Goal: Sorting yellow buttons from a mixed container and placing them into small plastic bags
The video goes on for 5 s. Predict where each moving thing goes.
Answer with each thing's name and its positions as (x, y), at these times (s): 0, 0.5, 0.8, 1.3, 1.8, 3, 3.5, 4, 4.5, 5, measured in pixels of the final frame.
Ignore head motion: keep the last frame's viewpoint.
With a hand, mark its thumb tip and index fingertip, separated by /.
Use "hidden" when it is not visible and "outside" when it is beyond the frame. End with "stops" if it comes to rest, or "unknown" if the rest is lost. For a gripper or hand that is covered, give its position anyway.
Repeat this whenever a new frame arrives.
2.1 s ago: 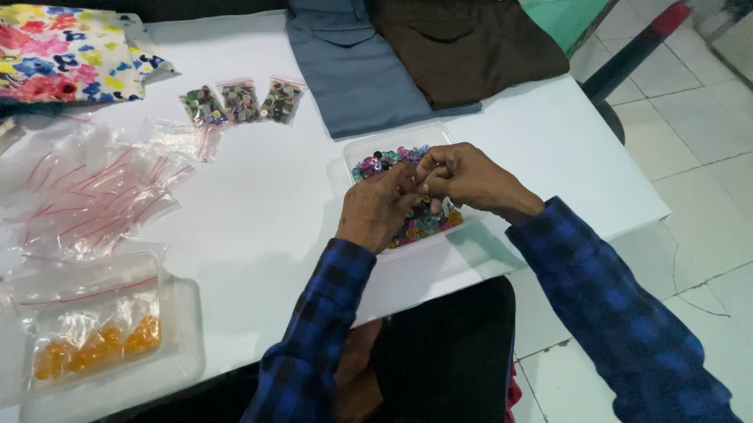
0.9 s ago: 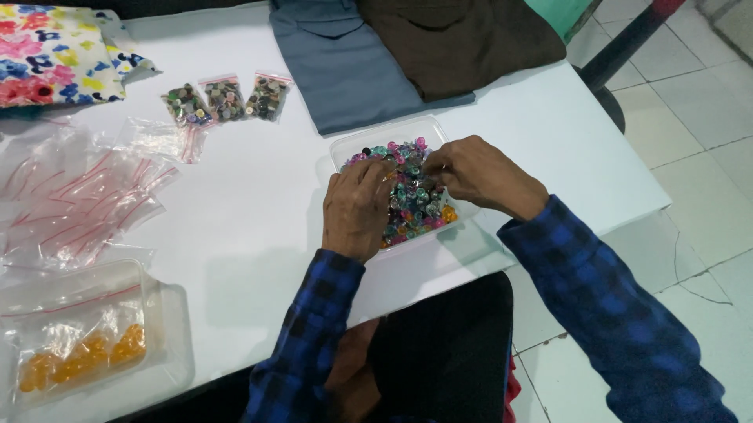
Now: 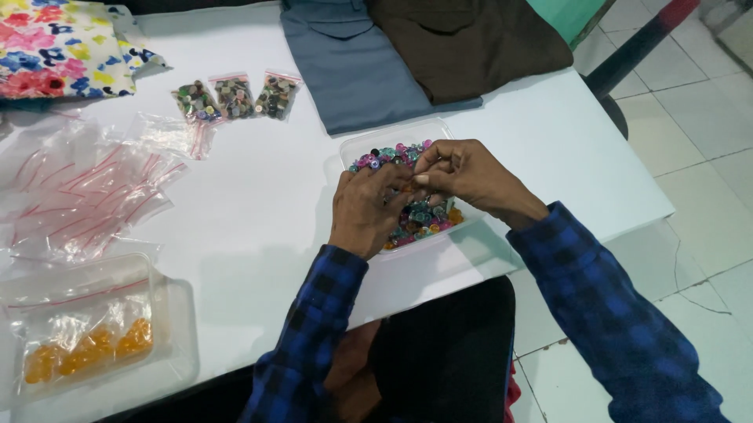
bunch of yellow buttons: hidden hidden hidden (406, 189) (402, 191) (415, 187) (407, 186) (268, 275) stops
left hand: (407, 195)/(411, 175) (411, 195)/(411, 179) (407, 194)/(410, 185) (406, 194)/(413, 182) (403, 193)/(409, 182) (407, 195)/(410, 182) (403, 186)/(399, 181) (259, 281)/(257, 274) (267, 285)/(262, 270) (265, 282)/(259, 269)
right hand: (417, 181)/(416, 174) (414, 183)/(410, 184) (417, 185)/(416, 186) (431, 221)/(433, 217) (432, 199)/(428, 208) (429, 188)/(421, 176) (408, 190)/(402, 185) (275, 280)/(266, 274) (267, 288)/(255, 258) (269, 286)/(261, 264)

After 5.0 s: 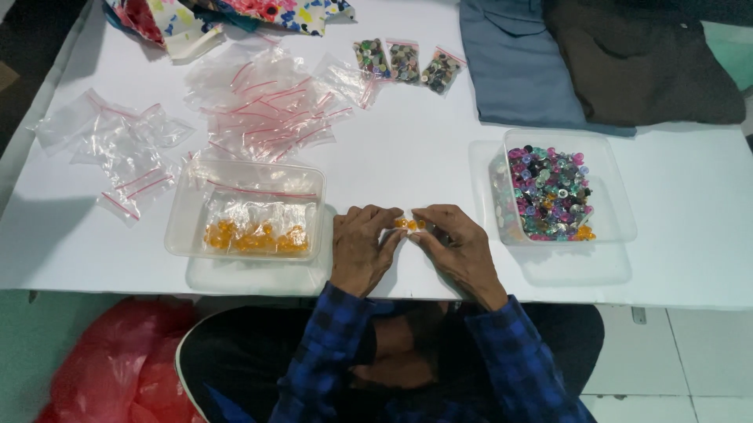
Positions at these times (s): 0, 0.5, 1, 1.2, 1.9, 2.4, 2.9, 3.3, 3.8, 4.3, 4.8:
left hand: (407, 229)/(403, 216) (409, 231)/(407, 220) (420, 240)/(411, 208) (474, 227)/(473, 207) (545, 193)/(552, 182) (548, 195)/(559, 187) (553, 186)/(558, 182) (554, 192)/(560, 188) stops
right hand: (412, 233)/(413, 211) (414, 231)/(414, 213) (436, 241)/(450, 206) (543, 229)/(542, 210) (564, 197)/(564, 185) (577, 192)/(566, 191) (606, 172)/(590, 166) (591, 203)/(587, 195) (596, 179)/(584, 168) (590, 193)/(590, 198) (598, 189)/(593, 188)

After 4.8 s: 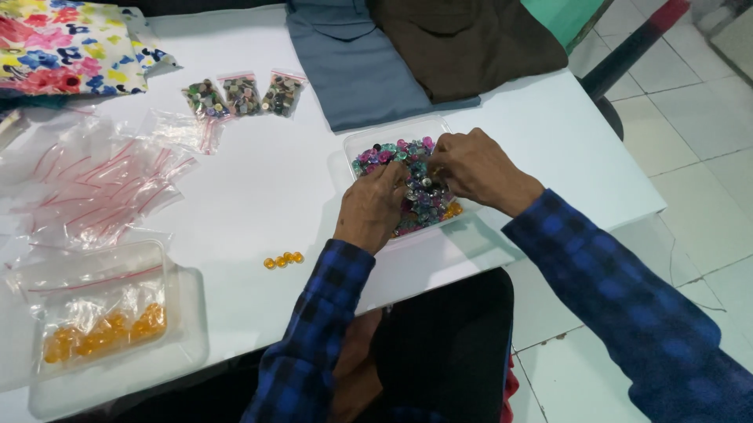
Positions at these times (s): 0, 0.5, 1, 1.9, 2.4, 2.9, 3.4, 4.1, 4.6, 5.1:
bunch of yellow buttons: hidden (415, 178) (415, 179) (284, 273) (277, 273) hidden hidden hidden hidden hidden
left hand: (403, 189)/(404, 178) (411, 186)/(411, 172) (413, 182)/(414, 174) (284, 277)/(283, 275) (274, 283)/(255, 258) (286, 283)/(272, 252) (280, 281)/(265, 252) (285, 277)/(273, 253) (295, 275)/(266, 246) (426, 194)/(431, 186)
right hand: (439, 171)/(437, 171) (422, 178)/(410, 172) (418, 176)/(411, 172) (293, 274)/(279, 272) (282, 280)/(280, 253) (283, 282)/(274, 252) (292, 274)/(278, 250) (291, 273)/(279, 250) (315, 289)/(311, 261) (456, 203)/(459, 196)

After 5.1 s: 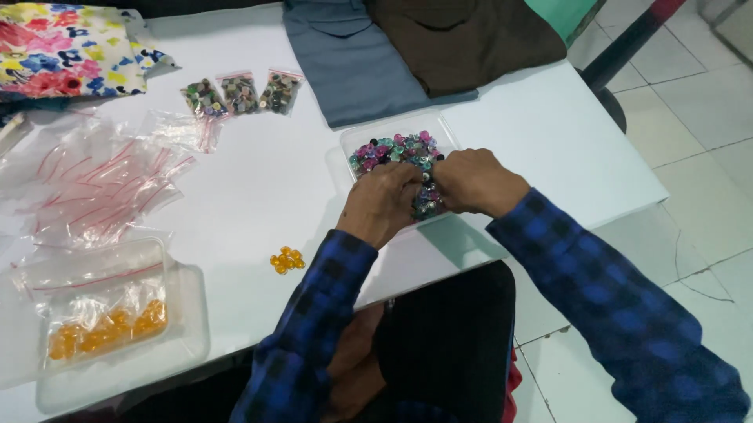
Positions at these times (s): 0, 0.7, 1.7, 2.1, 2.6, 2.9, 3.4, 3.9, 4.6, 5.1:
bunch of yellow buttons: hidden hidden hidden hidden hidden hidden hidden (410, 180) (410, 169) (307, 254)
left hand: (416, 188)/(421, 180) (418, 198)/(412, 187) (409, 197)/(414, 184) (410, 195)/(415, 178) (410, 193)/(412, 184) (411, 194)/(411, 185) (409, 195)/(412, 184) (414, 192)/(411, 176) (414, 185)/(417, 177) (323, 259)/(319, 255)
right hand: (448, 197)/(451, 190) (427, 178)/(423, 179) (445, 193)/(447, 190) (427, 179)/(433, 176) (431, 175)/(439, 173) (421, 172)/(429, 167) (444, 184)/(447, 185) (416, 179)/(410, 175) (412, 169)/(408, 166) (314, 252)/(308, 243)

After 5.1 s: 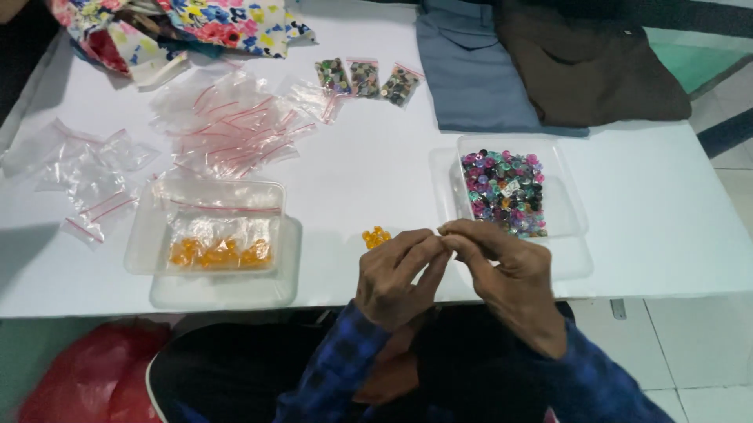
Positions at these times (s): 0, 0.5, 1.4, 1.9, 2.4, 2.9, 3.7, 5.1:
small clear zip bag: hidden (307, 112) (307, 112) (307, 112) (307, 112) (298, 104) (323, 159) (368, 192)
bunch of yellow buttons: (440, 236) (364, 256) hidden hidden hidden hidden hidden hidden
left hand: (451, 245)/(452, 240) (362, 256)/(362, 252) (365, 261)/(363, 243) (374, 260)/(370, 234) (333, 219)/(327, 203) (326, 204)/(318, 175) (326, 188)/(299, 166) (382, 219)/(383, 225)
right hand: (447, 236)/(445, 227) (375, 267)/(380, 256) (380, 269)/(388, 240) (378, 264)/(379, 229) (379, 237)/(385, 214) (304, 140)/(305, 127) (355, 164)/(349, 165) (396, 203)/(405, 193)

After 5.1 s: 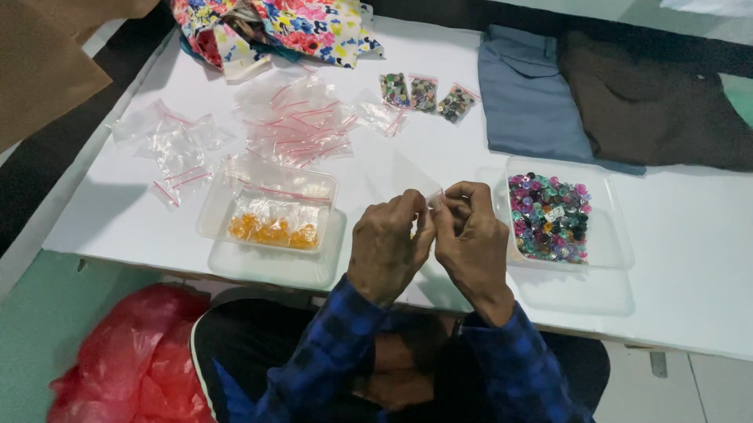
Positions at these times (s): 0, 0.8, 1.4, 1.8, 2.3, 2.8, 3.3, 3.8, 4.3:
small clear zip bag: (416, 183) (439, 213) (431, 254) (429, 260) (411, 270) (386, 239) (388, 239) (395, 235) (383, 231)
left hand: (424, 213)/(424, 218) (422, 221)/(421, 216) (419, 278)/(454, 225) (427, 288)/(420, 273) (394, 273)/(390, 278) (376, 243)/(372, 240) (376, 245)/(379, 228) (384, 243)/(391, 224) (375, 238)/(378, 219)
right hand: (439, 201)/(448, 191) (464, 246)/(428, 238) (465, 282)/(451, 263) (469, 294)/(443, 273) (423, 296)/(424, 275) (429, 251)/(411, 230) (429, 240)/(420, 237) (432, 238)/(424, 234) (430, 235)/(424, 229)

